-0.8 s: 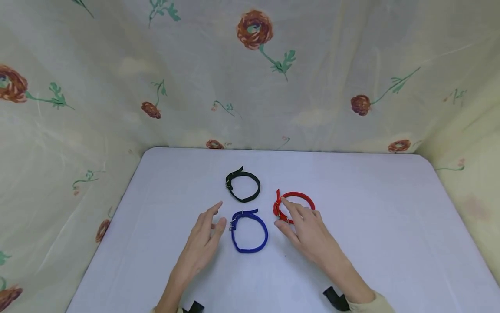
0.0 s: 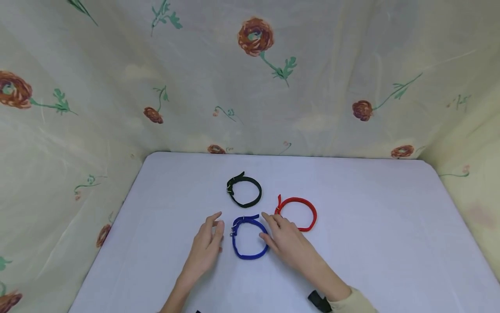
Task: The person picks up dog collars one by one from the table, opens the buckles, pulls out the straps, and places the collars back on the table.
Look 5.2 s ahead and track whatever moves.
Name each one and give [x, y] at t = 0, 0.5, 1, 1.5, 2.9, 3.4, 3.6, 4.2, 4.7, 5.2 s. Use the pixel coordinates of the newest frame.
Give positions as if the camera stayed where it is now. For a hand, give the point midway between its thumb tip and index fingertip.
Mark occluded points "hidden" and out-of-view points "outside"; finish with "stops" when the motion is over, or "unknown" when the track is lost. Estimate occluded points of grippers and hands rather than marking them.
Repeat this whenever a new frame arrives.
blue dog collar: [250, 237] [249, 238] [250, 238] [247, 256] [258, 268] [263, 265] [264, 265] [266, 262] [265, 265] [266, 268]
left hand: [234, 213] [241, 219] [242, 221] [249, 232] [264, 247] [265, 248] [264, 247] [259, 241] [266, 244] [265, 246]
right hand: [270, 220] [266, 224] [267, 224] [263, 229] [264, 248] [266, 249] [266, 246] [268, 242] [266, 246] [266, 247]

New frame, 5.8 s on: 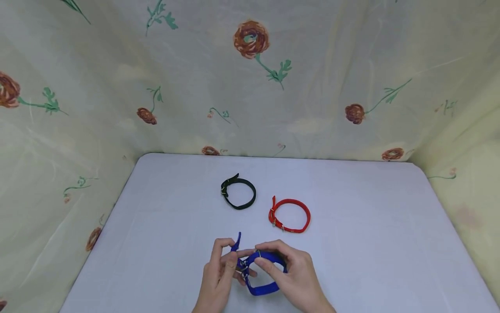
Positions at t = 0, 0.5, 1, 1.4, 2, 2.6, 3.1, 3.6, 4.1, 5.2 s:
blue dog collar: [263, 271] [263, 272] [263, 274] [263, 276] [265, 270] [262, 268] [253, 270] [252, 273] [252, 281] [255, 268]
left hand: [250, 242] [249, 243] [246, 242] [244, 241] [253, 244] [260, 248] [265, 251] [259, 253] [262, 257] [263, 255]
right hand: [264, 245] [264, 247] [264, 248] [266, 250] [270, 247] [272, 244] [266, 249] [260, 254] [261, 259] [264, 254]

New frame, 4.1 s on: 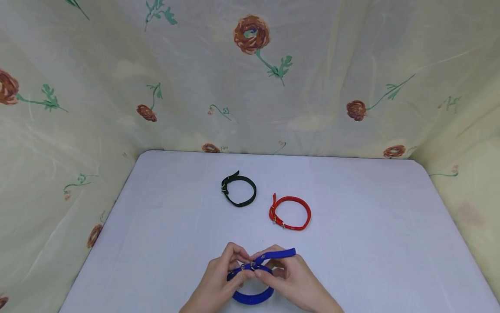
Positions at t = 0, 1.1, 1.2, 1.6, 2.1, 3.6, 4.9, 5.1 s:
blue dog collar: [252, 278] [255, 265] [255, 264] [255, 262] [253, 263] [252, 275] [255, 279] [255, 281]
right hand: [262, 257] [264, 251] [265, 250] [266, 245] [266, 246] [263, 253] stops

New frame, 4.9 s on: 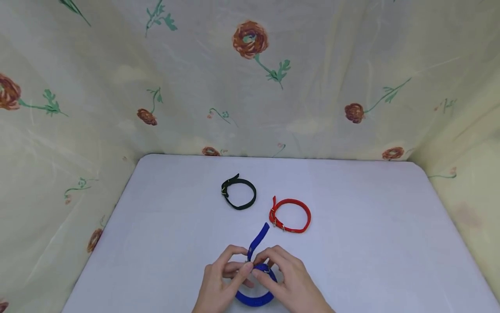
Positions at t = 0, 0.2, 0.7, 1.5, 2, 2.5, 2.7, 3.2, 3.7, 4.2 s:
left hand: [262, 250] [261, 249] [264, 254] [266, 257] [267, 257] [266, 258] [268, 259] [263, 262] [267, 257] [265, 257]
right hand: [262, 259] [262, 259] [269, 252] [276, 248] [273, 256] stops

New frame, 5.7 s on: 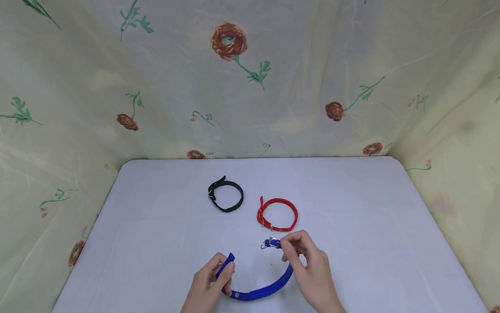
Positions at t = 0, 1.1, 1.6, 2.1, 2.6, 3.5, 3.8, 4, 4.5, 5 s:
blue dog collar: [264, 291] [260, 260] [261, 238] stops
left hand: [246, 258] [204, 231] [201, 230] [202, 235] [205, 229] [203, 233] [201, 232] [203, 232] [225, 229] [254, 214]
right hand: [288, 235] [328, 214] [344, 209] [332, 221] [329, 222] [329, 226] [329, 227] [329, 227] [329, 224] [317, 206]

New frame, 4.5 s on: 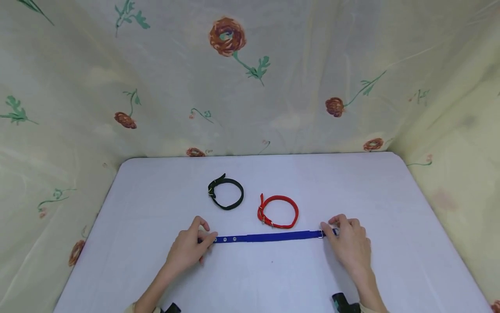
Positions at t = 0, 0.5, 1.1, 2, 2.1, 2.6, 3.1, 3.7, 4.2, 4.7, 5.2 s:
red dog collar: [278, 212] [278, 212] [278, 212] [277, 211] [276, 212] [270, 227] [261, 243] [256, 256] [256, 267] [263, 265] [262, 269]
left hand: [225, 227] [255, 212] [265, 207] [264, 206] [265, 208] [259, 222] [254, 234] [256, 243] [261, 248] stops
right hand: [330, 221] [318, 203] [300, 198] [298, 197] [297, 198] [291, 212] [283, 228] [273, 249] [261, 255] [267, 249] [262, 251]

